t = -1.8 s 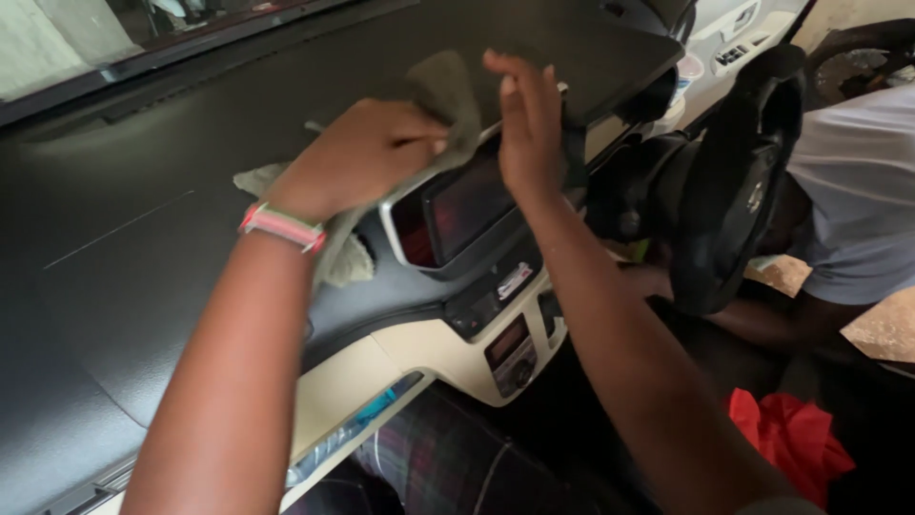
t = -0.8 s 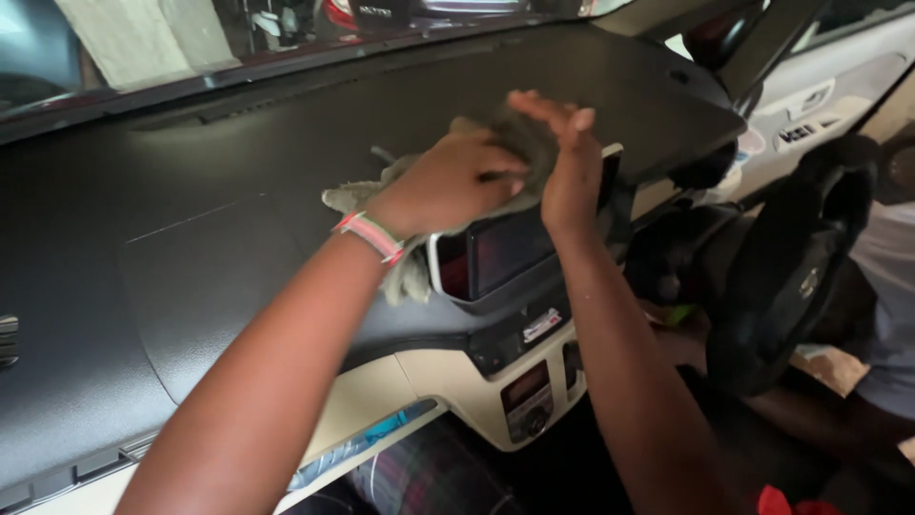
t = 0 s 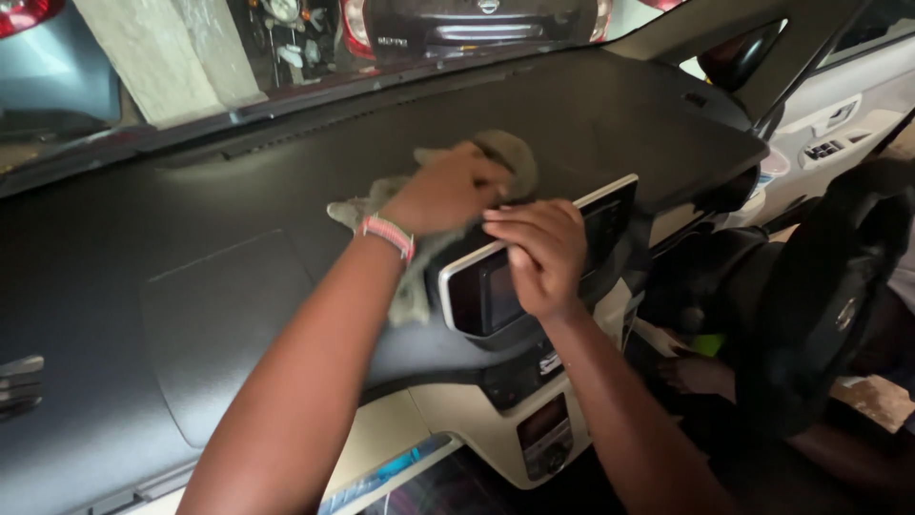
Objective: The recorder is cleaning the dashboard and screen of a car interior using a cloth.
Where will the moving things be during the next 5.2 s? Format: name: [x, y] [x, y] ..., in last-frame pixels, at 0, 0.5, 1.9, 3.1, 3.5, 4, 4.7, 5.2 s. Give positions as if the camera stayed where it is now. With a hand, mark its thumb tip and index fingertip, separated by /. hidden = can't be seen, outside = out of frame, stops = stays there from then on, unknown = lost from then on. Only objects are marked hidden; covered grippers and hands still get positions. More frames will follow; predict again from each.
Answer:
grey-green cleaning cloth: [426, 215] [420, 205] [408, 200] [434, 166] [383, 185] [359, 254] [368, 288] [394, 403]
left hand: [494, 188]/[500, 177] [475, 159]/[478, 155] [443, 155]/[440, 146] [483, 156]/[494, 152] [424, 163]/[439, 154] [431, 243]/[444, 208] [432, 240]/[432, 197] [414, 346]/[416, 294]
right hand: [507, 241]/[493, 224] [524, 234]/[510, 222] [507, 170]/[494, 159] [519, 153]/[510, 156] [503, 139]/[498, 138] [469, 203]/[444, 165] [463, 236]/[467, 231] [400, 368]/[435, 305]

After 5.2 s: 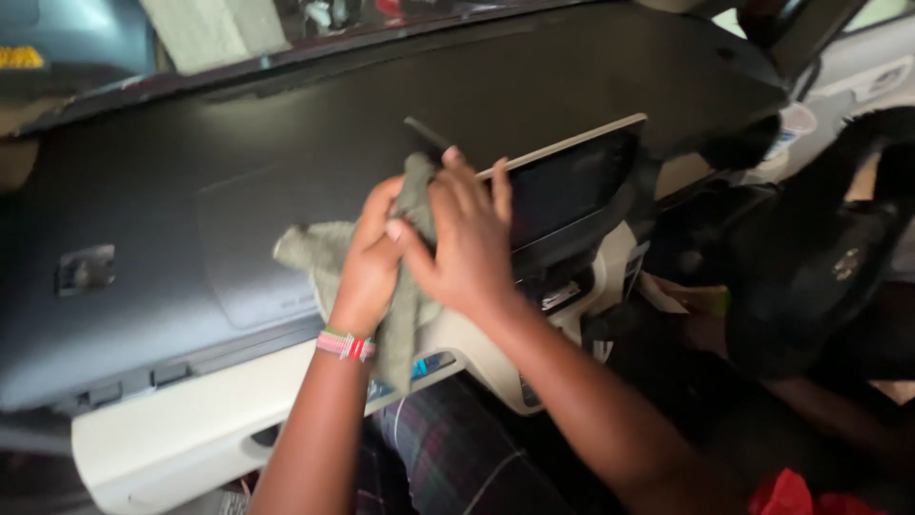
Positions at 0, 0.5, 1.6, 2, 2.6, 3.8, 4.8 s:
grey-green cleaning cloth: [393, 265] [555, 230] [607, 204] [553, 234] [619, 224] [605, 226] [565, 327]
left hand: [410, 221]/[413, 182] [570, 277]/[583, 237] [510, 249]/[521, 197] [494, 248]/[488, 213] [536, 221]/[537, 179] [558, 302]/[552, 260] [534, 296]/[526, 258]
right hand: [397, 222]/[425, 181] [581, 287]/[581, 241] [605, 202]/[615, 159] [491, 250]/[498, 218] [648, 172]/[673, 144] [583, 214]/[623, 174] [608, 302]/[578, 262]

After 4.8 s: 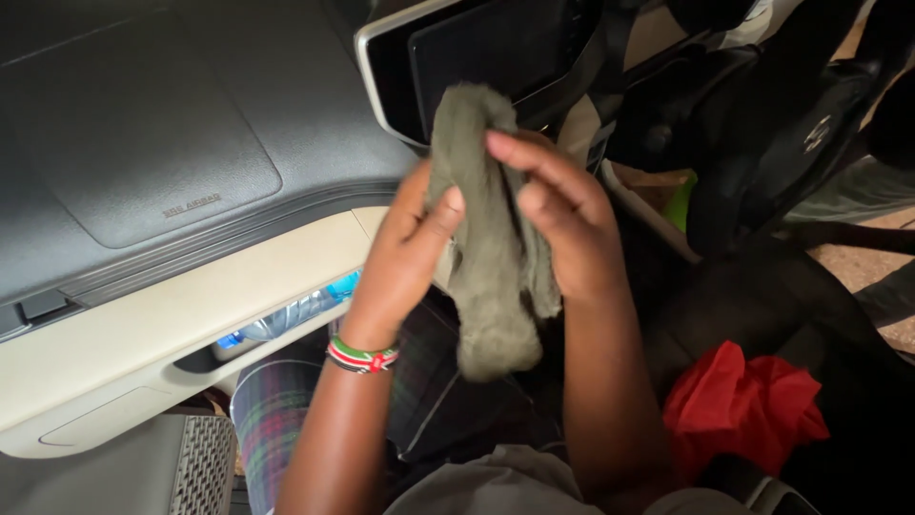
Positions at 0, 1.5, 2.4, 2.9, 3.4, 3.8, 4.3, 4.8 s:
grey-green cleaning cloth: [489, 229] [521, 238] [541, 220] [525, 197] [531, 124] [542, 150] [500, 148] [486, 155]
left hand: [452, 192]/[448, 147] [495, 179]/[490, 153] [528, 184]/[532, 131] [523, 140]/[506, 128] [534, 157]/[524, 107] [502, 150]/[468, 89] [410, 102]/[364, 19] [406, 106]/[364, 23]
right hand: [536, 195]/[504, 147] [583, 194]/[601, 181] [565, 135]/[557, 125] [525, 107]/[522, 98] [567, 147]/[540, 93] [588, 64]/[566, 71] [463, 51]/[437, 14] [442, 78]/[418, 37]

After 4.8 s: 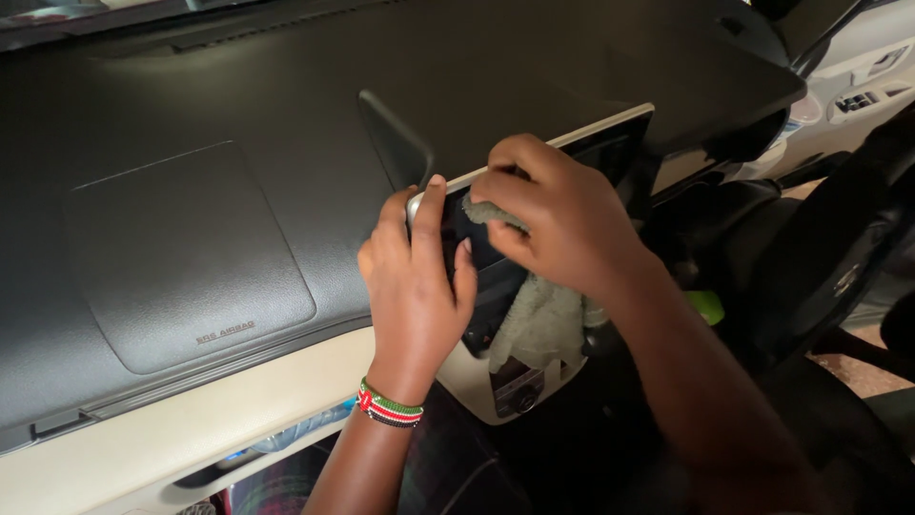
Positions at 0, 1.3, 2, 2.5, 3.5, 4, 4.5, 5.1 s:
grey-green cleaning cloth: [540, 300] [566, 298] [584, 289] [606, 277] [604, 281] [604, 268] [562, 310] [512, 350]
left hand: [462, 246]/[434, 182] [487, 255]/[491, 206] [502, 239]/[504, 203] [512, 221]/[519, 187] [519, 231]/[537, 185] [519, 227]/[537, 179] [448, 263]/[451, 205] [399, 283]/[369, 230]
right hand: [498, 224]/[482, 194] [556, 191]/[551, 166] [557, 190]/[552, 176] [617, 159]/[609, 155] [625, 168]/[614, 152] [648, 138]/[647, 121] [466, 237]/[456, 204] [465, 264]/[446, 234]

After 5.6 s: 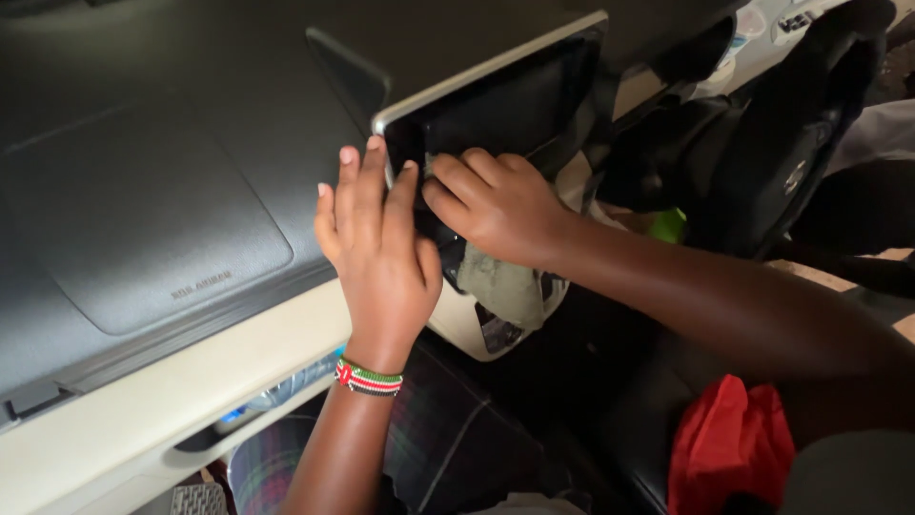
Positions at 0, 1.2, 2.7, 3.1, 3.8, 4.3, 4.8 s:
grey-green cleaning cloth: [500, 279] [527, 291] [518, 290] [506, 293] [499, 289] [491, 307] [521, 286]
left hand: [411, 231]/[408, 167] [444, 248]/[447, 213] [433, 258]/[437, 218] [429, 259]/[434, 220] [432, 261]/[438, 219] [432, 252]/[428, 219] [473, 252]/[469, 210]
right hand: [451, 207]/[434, 181] [500, 211]/[483, 191] [483, 217]/[475, 193] [468, 220]/[466, 199] [459, 213]/[465, 193] [451, 219]/[451, 203] [496, 205]/[479, 188]

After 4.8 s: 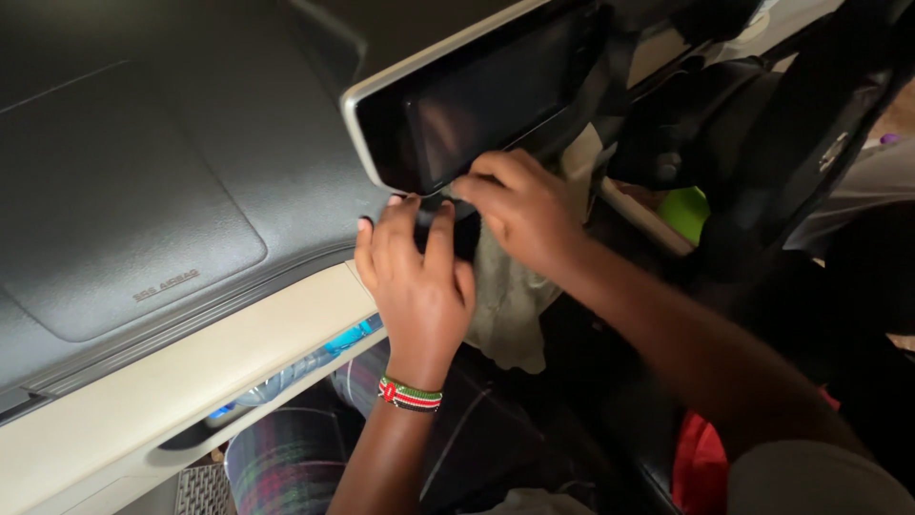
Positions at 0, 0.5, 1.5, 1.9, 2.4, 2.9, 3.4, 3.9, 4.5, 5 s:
grey-green cleaning cloth: [506, 293] [547, 261] [583, 260] [584, 240] [594, 253] [592, 254] [594, 257] [585, 271] [552, 318] [589, 234]
left hand: [451, 255]/[447, 209] [467, 246]/[464, 205] [561, 220]/[565, 187] [562, 215]/[563, 186] [576, 221]/[577, 181] [575, 224]/[578, 186] [576, 227]/[577, 196] [576, 216]/[576, 190] [523, 236]/[524, 226] [529, 252]/[534, 218]
right hand: [480, 200]/[459, 182] [541, 159]/[530, 146] [577, 169]/[563, 144] [612, 130]/[603, 111] [586, 148]/[582, 124] [595, 151]/[590, 130] [600, 147]/[603, 121] [580, 155]/[579, 130] [516, 222]/[506, 200] [618, 93]/[638, 56]

